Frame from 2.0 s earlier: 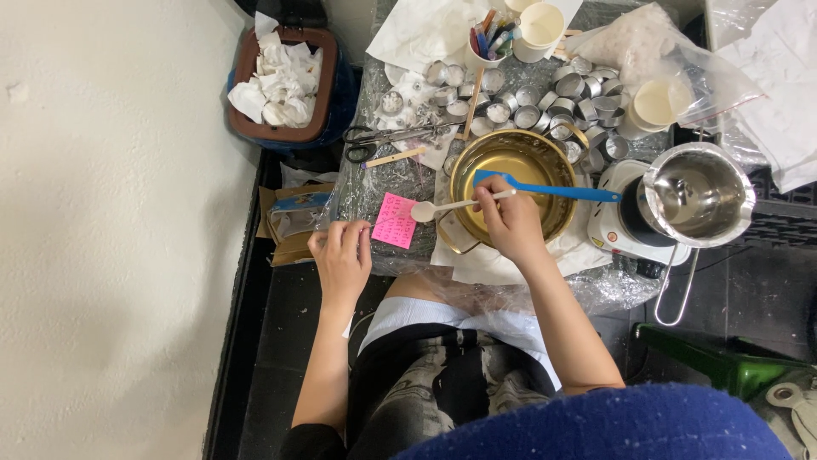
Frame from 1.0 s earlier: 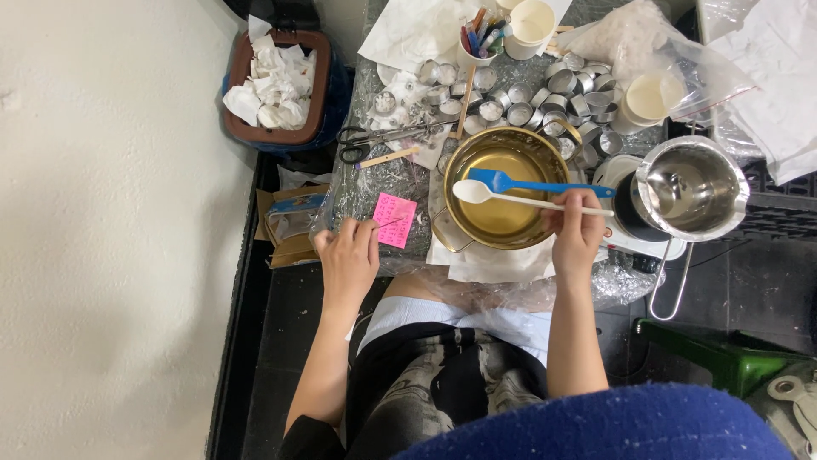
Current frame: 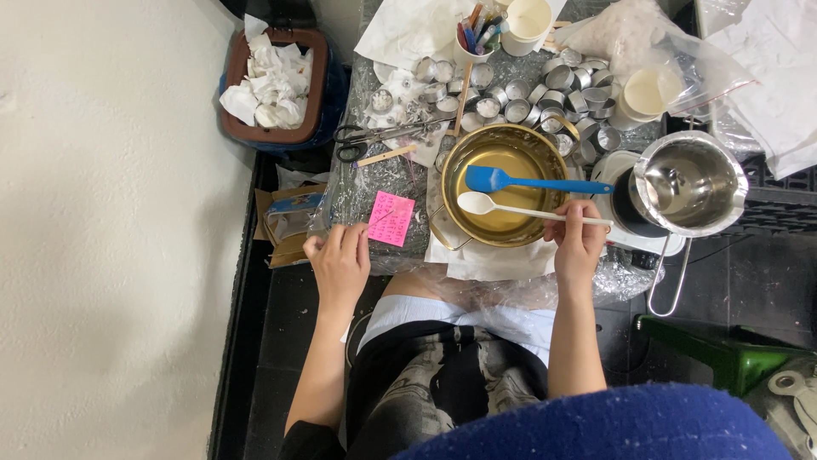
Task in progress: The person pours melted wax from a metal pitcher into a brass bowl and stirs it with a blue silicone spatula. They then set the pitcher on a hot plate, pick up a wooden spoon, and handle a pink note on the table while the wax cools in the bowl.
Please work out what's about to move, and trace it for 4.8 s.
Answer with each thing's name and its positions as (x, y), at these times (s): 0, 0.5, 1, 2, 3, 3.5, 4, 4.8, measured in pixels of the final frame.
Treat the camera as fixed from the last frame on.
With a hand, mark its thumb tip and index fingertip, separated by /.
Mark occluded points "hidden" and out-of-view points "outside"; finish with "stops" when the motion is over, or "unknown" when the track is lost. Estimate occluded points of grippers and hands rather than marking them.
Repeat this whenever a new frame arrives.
long white plastic spoon: (534, 213) (531, 216) (532, 215) (526, 213) (475, 215) (447, 216) (438, 219) (440, 221)
right hand: (578, 205)/(563, 213) (566, 205)/(554, 213) (566, 206)/(553, 214) (564, 208)/(551, 215) (511, 207)/(502, 213) (468, 207)/(465, 211) (454, 216)/(455, 216) (450, 228)/(453, 227)

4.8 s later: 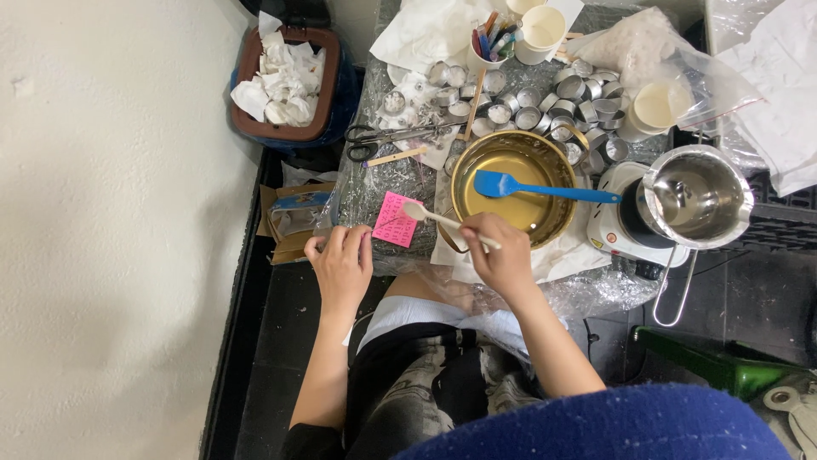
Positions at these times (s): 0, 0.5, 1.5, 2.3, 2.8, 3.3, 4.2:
long white plastic spoon: (452, 224) (480, 221) (486, 222) (477, 225) (551, 222) (542, 222) (469, 217)
left hand: (368, 236)/(367, 231) (374, 233)/(375, 226) (382, 235)/(387, 224) (381, 236)/(385, 226) (371, 233)/(369, 227) stops
right hand: (461, 231)/(464, 230) (506, 220)/(497, 222) (515, 220)/(506, 224) (503, 226)/(500, 224) (590, 219)/(576, 225) (585, 218)/(571, 225) (493, 207)/(486, 214)

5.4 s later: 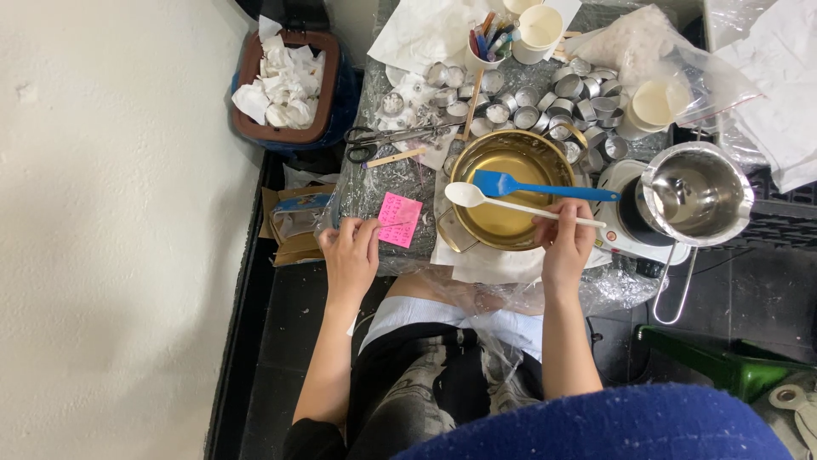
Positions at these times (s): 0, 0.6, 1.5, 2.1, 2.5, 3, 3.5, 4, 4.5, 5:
long white plastic spoon: (525, 208) (531, 210) (537, 211) (544, 219) (543, 220) (528, 220) (517, 217) (479, 211) (461, 212) (521, 219)
pink-handled needle tool: (380, 226) (378, 230) (376, 228) (371, 228) (379, 227) (367, 227) (357, 227) (351, 224) (355, 223) (358, 229)
left hand: (378, 230)/(378, 225) (375, 232)/(375, 227) (375, 230)/(375, 226) (367, 230)/(367, 226) (377, 230)/(377, 225) (365, 231)/(363, 226) (357, 228)/(355, 226) (361, 223)/(355, 222) (365, 221)/(359, 220) (368, 228)/(361, 225)
right hand: (573, 205)/(556, 212) (579, 207)/(564, 214) (586, 210)/(569, 215) (586, 216)/(572, 222) (582, 215)/(569, 223) (563, 214)/(553, 221) (562, 210)/(549, 218) (514, 201)/(504, 209) (483, 205)/(477, 210) (562, 215)/(549, 221)

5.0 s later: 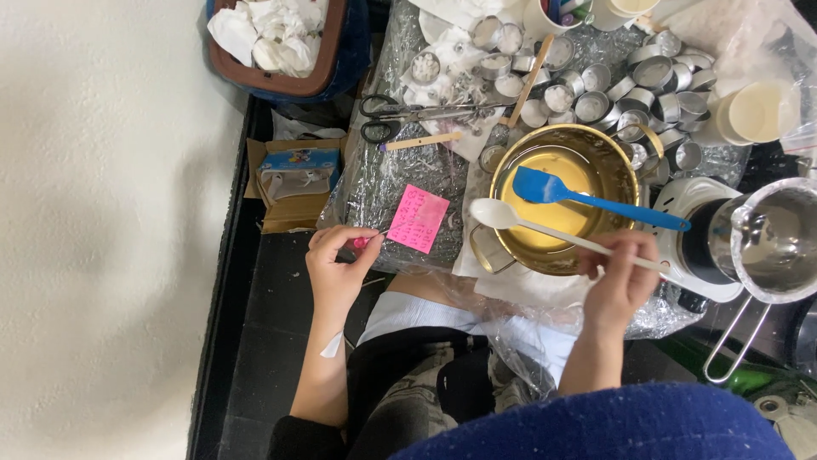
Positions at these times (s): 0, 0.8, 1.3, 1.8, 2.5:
long white plastic spoon: (568, 238) (574, 230) (518, 220) (476, 229) (577, 220)
right hand: (623, 241)/(604, 244) (629, 228)/(611, 235) (568, 207)/(554, 215) (500, 222)/(496, 225) (635, 220)/(614, 228)

